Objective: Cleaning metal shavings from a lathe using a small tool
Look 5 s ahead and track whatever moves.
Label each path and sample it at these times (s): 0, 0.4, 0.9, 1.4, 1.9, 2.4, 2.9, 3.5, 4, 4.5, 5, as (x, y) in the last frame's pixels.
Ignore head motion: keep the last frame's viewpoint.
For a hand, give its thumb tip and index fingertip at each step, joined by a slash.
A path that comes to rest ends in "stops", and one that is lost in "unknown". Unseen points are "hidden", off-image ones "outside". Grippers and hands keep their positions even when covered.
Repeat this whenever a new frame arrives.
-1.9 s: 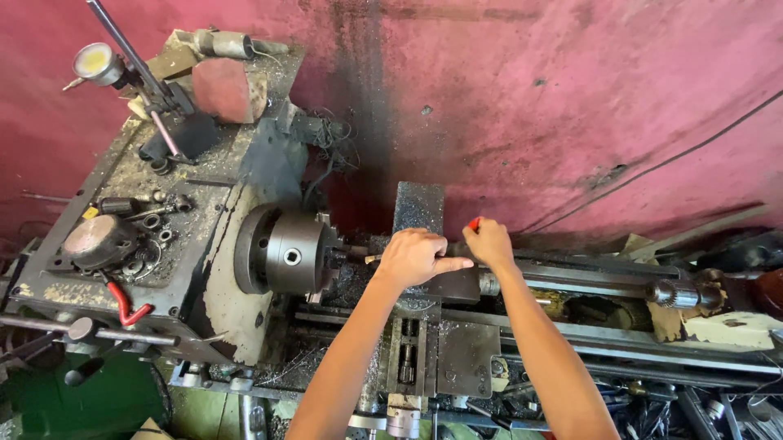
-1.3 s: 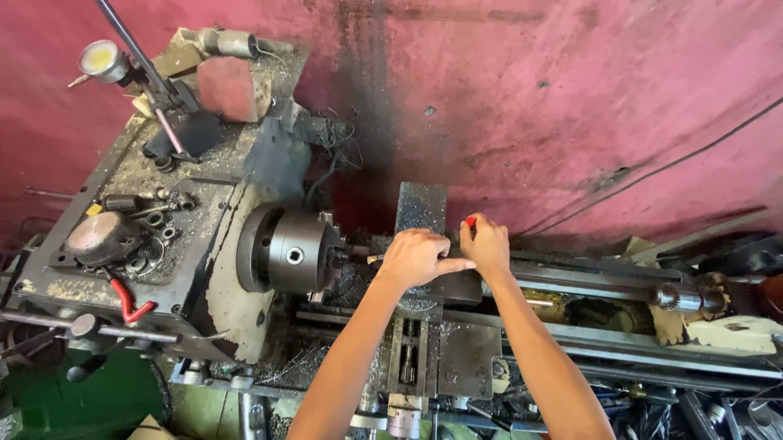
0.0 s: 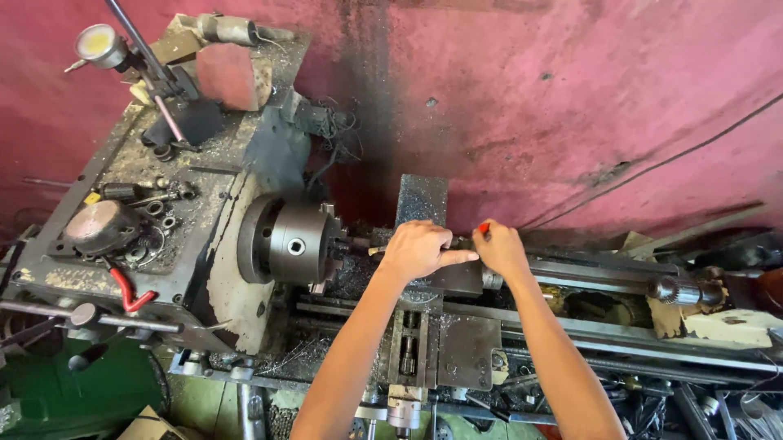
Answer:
small red-handled brush: (478, 232) (487, 230) (480, 234) (486, 237) (493, 236) (491, 224) (477, 204) (470, 204) (466, 213) (457, 224) (515, 245)
left hand: (471, 259)/(440, 252) (472, 260)/(441, 253) (472, 259)/(440, 255) (471, 259)/(441, 253) (472, 259)/(440, 254) (472, 259)/(439, 254) (471, 260)/(440, 254) (456, 233)/(436, 252) (456, 231)/(433, 252) (454, 229)/(435, 253) (458, 240)/(434, 256)
right hand: (475, 234)/(478, 234) (481, 231)/(481, 231) (476, 232)/(478, 232) (483, 237)/(483, 238) (493, 234)/(496, 236) (486, 222)/(490, 225) (483, 203)/(485, 204) (473, 204)/(470, 199) (463, 217)/(463, 212) (452, 230)/(450, 223) (528, 250)/(527, 245)

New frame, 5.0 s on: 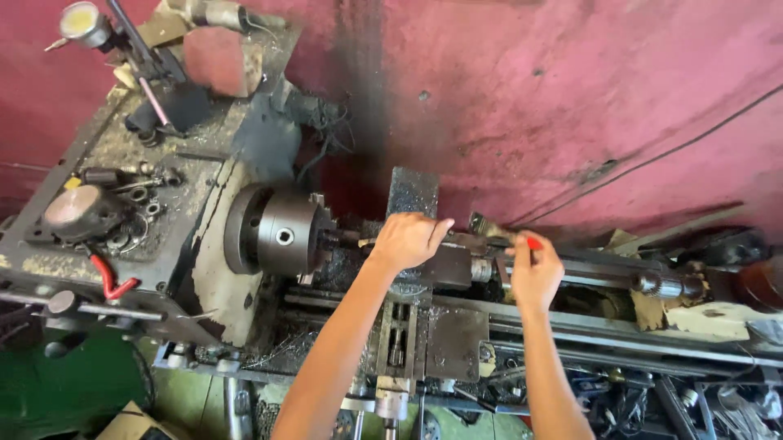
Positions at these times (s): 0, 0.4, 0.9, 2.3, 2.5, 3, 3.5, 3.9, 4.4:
small red-handled brush: (505, 235) (480, 327) (486, 331) (488, 332) (451, 337) (463, 345) (473, 346) (471, 352) (449, 354)
right hand: (518, 240)/(517, 235) (491, 339)/(489, 332) (495, 349)/(495, 339) (497, 344)/(500, 334) (453, 344)/(453, 335) (460, 355)/(466, 340) (469, 357)/(471, 347) (468, 369)/(468, 356) (453, 361)/(450, 351)

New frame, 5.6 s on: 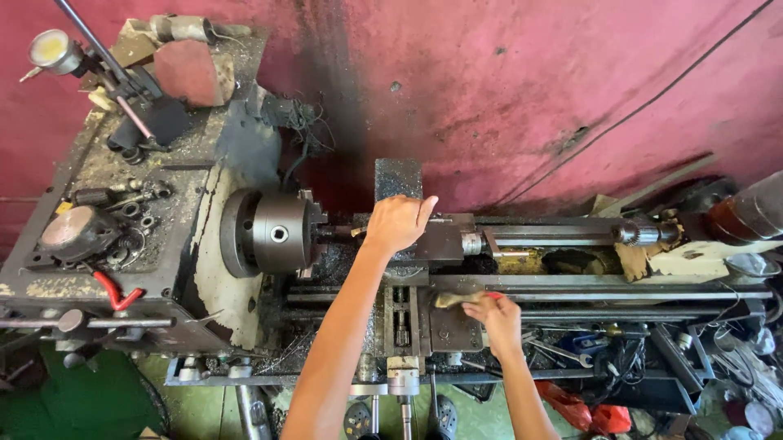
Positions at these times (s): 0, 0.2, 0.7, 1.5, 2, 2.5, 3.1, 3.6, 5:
small red-handled brush: (467, 297) (487, 280) (470, 291) (503, 282) (470, 298) (495, 275) (523, 282) (533, 283) (484, 281)
right hand: (485, 299)/(481, 293) (499, 285)/(494, 281) (480, 290)/(478, 293) (514, 284)/(510, 281) (477, 303)/(476, 298) (500, 276)/(500, 275) (531, 285)/(530, 284) (536, 285)/(536, 283) (482, 284)/(485, 284)

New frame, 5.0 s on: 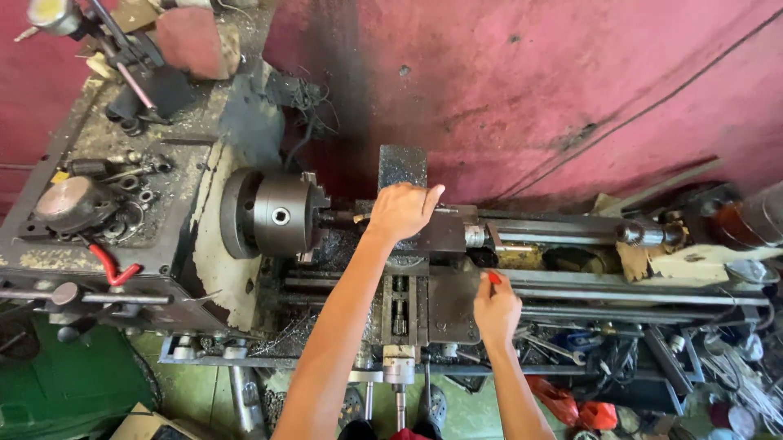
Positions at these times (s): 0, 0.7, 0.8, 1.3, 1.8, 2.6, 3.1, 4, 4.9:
small red-handled brush: (486, 275) (450, 309) (453, 328) (458, 338) (459, 317) (466, 334) (474, 349) (496, 318) (474, 305)
right hand: (484, 278)/(487, 277) (458, 315)/(458, 309) (468, 338)/(459, 331) (469, 345)/(463, 341) (469, 321)/(466, 322) (476, 342)/(473, 337) (485, 358)/(483, 355) (511, 328)/(506, 321) (483, 307)/(484, 311)

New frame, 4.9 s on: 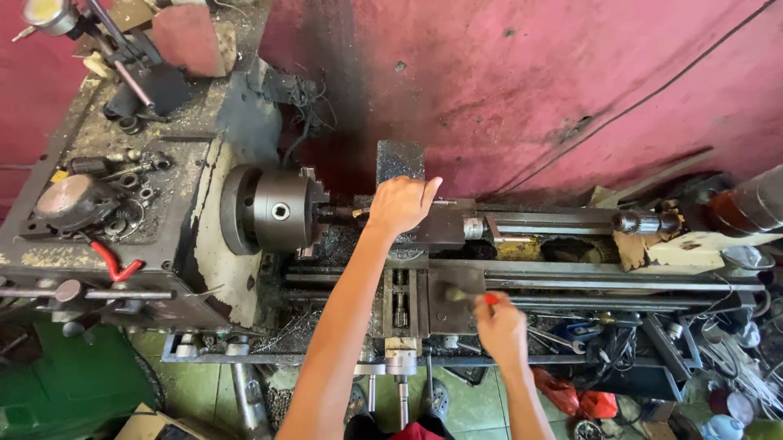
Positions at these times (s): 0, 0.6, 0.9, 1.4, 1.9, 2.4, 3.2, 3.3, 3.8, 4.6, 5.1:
small red-handled brush: (473, 297) (533, 283) (483, 276) (500, 287) (426, 289) (399, 291) (384, 282) (376, 299) (375, 279) (354, 283) (363, 270)
left hand: (437, 182)/(417, 206) (438, 185)/(419, 206) (436, 185)/(418, 206) (438, 184)/(418, 205) (438, 183)/(429, 187) (310, 177)/(300, 159) (314, 174)/(308, 158) (313, 174)/(306, 159) (314, 174)/(305, 161) (311, 173)/(311, 165) (311, 171)/(311, 165)
right hand: (482, 299)/(483, 303) (542, 283)/(546, 289) (488, 280)/(486, 286) (503, 289)/(508, 303) (423, 297)/(420, 286) (401, 300)/(399, 289) (382, 292)/(383, 285) (377, 306)/(382, 303) (378, 288)/(377, 280) (358, 300)/(354, 286) (364, 283)/(364, 279)

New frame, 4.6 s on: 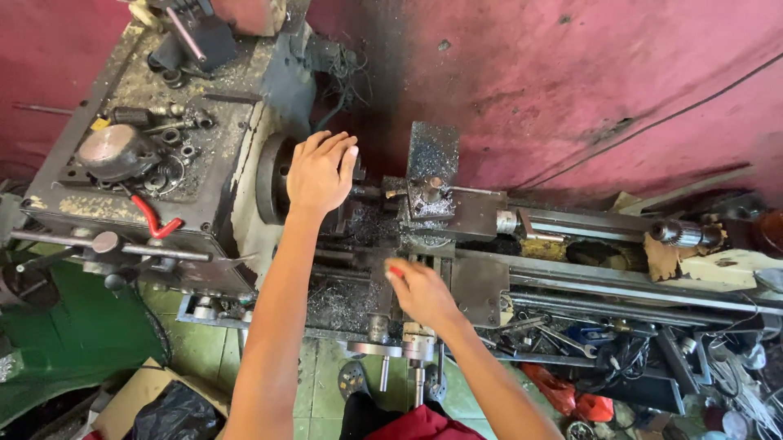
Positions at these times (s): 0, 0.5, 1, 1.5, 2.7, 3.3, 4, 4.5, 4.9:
small red-handled brush: (385, 266) (395, 254) (386, 255) (389, 277) (379, 267) (388, 247) (387, 252) hidden hidden
right hand: (389, 284)/(384, 270) (396, 267)/(394, 263) (391, 267)/(387, 259) (398, 289)/(397, 290) (387, 274)/(384, 276) (390, 256)/(391, 255) (381, 266)/(392, 271) (381, 234)/(391, 237) (369, 235)/(379, 234)

